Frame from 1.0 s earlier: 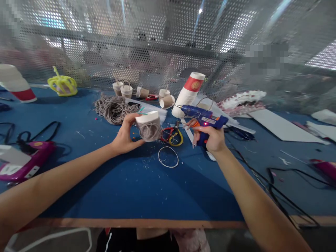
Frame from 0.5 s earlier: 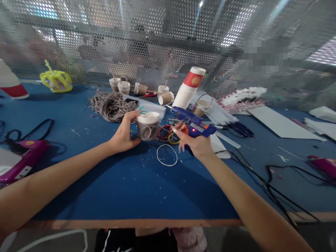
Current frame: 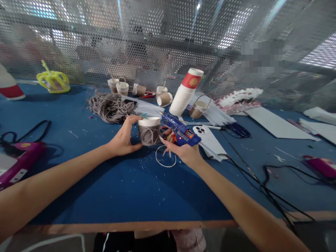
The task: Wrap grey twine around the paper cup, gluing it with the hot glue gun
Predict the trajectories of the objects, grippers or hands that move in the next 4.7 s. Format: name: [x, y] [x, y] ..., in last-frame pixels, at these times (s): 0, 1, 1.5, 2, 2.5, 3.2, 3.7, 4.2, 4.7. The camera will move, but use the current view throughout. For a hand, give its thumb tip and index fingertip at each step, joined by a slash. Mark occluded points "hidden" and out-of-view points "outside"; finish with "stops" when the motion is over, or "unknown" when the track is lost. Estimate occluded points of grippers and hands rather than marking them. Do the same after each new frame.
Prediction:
paper cup wrapped in grey twine: [149, 132] [128, 111] [104, 106] [143, 124] [145, 130] stops
blue hot glue gun: [180, 131] [207, 117] [211, 116] [199, 119] [182, 133] [179, 134] [179, 133] [181, 132] [183, 132]
left hand: [142, 140]/[143, 119] [132, 124]/[115, 106] [113, 111]/[97, 110] [140, 138]/[134, 112] [136, 138]/[144, 117] [135, 139]/[145, 119] [136, 140]/[145, 119] [138, 140]/[143, 118] [140, 140]/[142, 118]
right hand: [160, 139]/[166, 137] [197, 110]/[199, 122] [210, 112]/[202, 117] [184, 121]/[186, 131] [168, 135]/[176, 147] [167, 138]/[171, 144] [165, 140]/[169, 141] [167, 138]/[173, 141] [170, 137]/[174, 139]

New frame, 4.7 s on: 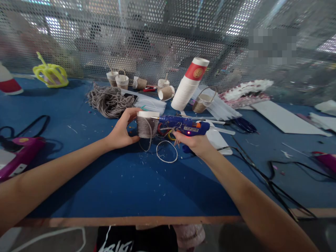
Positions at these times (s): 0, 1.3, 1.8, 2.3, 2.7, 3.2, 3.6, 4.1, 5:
paper cup wrapped in grey twine: [148, 125] [146, 123] [145, 122] [146, 122] [143, 121] [143, 121] [143, 120] [146, 128] [149, 133]
blue hot glue gun: [185, 126] [189, 124] [190, 122] [180, 128] [175, 132] [168, 129] stops
left hand: [141, 135]/[142, 112] [143, 138]/[137, 112] [143, 137]/[137, 111] [143, 137]/[137, 111] [140, 135]/[136, 109] [142, 135]/[134, 109] [143, 135]/[133, 108] [139, 138]/[146, 113] [143, 142]/[152, 123]

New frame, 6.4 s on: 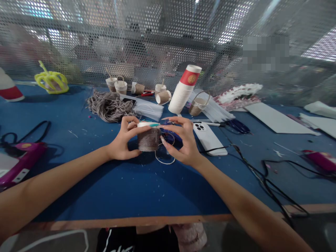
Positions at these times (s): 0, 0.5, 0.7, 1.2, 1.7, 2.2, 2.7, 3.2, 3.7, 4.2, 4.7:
left hand: [141, 145]/[149, 126] [142, 147]/[148, 124] [141, 146]/[148, 123] [141, 149]/[144, 123] [146, 157]/[140, 126] [145, 155]/[141, 142] [144, 156]/[145, 146] [145, 157]/[147, 147] [144, 157]/[147, 148] [144, 157]/[145, 147] [147, 162]/[135, 145]
right hand: [165, 140]/[162, 129] [166, 141]/[160, 129] [165, 142]/[158, 131] [155, 156]/[167, 127] [157, 152]/[162, 135] [156, 155]/[164, 135] [156, 154]/[165, 135] [155, 156]/[164, 135] [155, 155]/[163, 135] [155, 156]/[162, 135] [156, 154]/[163, 132]

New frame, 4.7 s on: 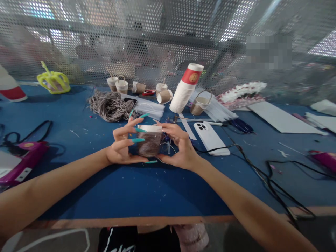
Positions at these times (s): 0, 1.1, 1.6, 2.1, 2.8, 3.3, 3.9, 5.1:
paper cup wrapped in grey twine: [150, 141] [151, 138] [151, 137] [153, 135] [151, 135] [151, 136] [145, 124] [146, 133]
blue hot glue gun: [168, 137] [168, 137] [168, 137] [168, 137] [168, 137] [168, 137] [172, 132] [186, 133]
left hand: [148, 162]/[136, 144] [150, 158]/[135, 136] [149, 157]/[134, 138] [147, 152]/[144, 128] [145, 151]/[143, 135] [150, 150]/[146, 120] [144, 135]/[135, 114] [137, 142]/[148, 116]
right hand: [157, 153]/[164, 132] [159, 150]/[159, 131] [158, 150]/[165, 128] [158, 151]/[174, 119] [157, 152]/[171, 116] [158, 148]/[164, 118] [182, 144]/[180, 135] [171, 138]/[174, 143]

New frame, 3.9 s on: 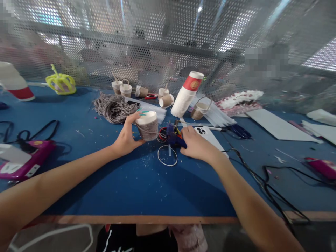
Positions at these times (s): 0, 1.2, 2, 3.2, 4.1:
paper cup wrapped in grey twine: [148, 127] [149, 135] stops
blue hot glue gun: [173, 136] [187, 136] [182, 139] [185, 138] [187, 138]
left hand: [147, 137]/[139, 118] [140, 144]/[151, 119] [143, 144]/[154, 124] [145, 143]/[151, 122] [145, 144]/[147, 121]
right hand: [182, 147]/[180, 139] [173, 141]/[176, 146] [172, 145]/[177, 150] [176, 144]/[182, 151] [177, 144]/[184, 153]

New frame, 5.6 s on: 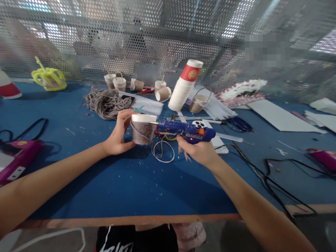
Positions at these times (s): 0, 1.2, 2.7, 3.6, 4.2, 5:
paper cup wrapped in grey twine: [143, 130] [140, 128] [140, 127] [148, 135] [150, 136] [151, 137]
blue hot glue gun: [186, 130] [188, 129] [172, 130] [169, 130] stops
left hand: [139, 142]/[136, 114] [138, 143]/[131, 114] [140, 142]/[131, 113] [139, 143]/[145, 119] [146, 150]/[144, 120] [146, 148]/[143, 122]
right hand: [177, 138]/[184, 149] [177, 136]/[184, 147] [171, 136]/[175, 119] [178, 126]/[182, 122] [181, 125]/[185, 123] [179, 131]/[178, 129]

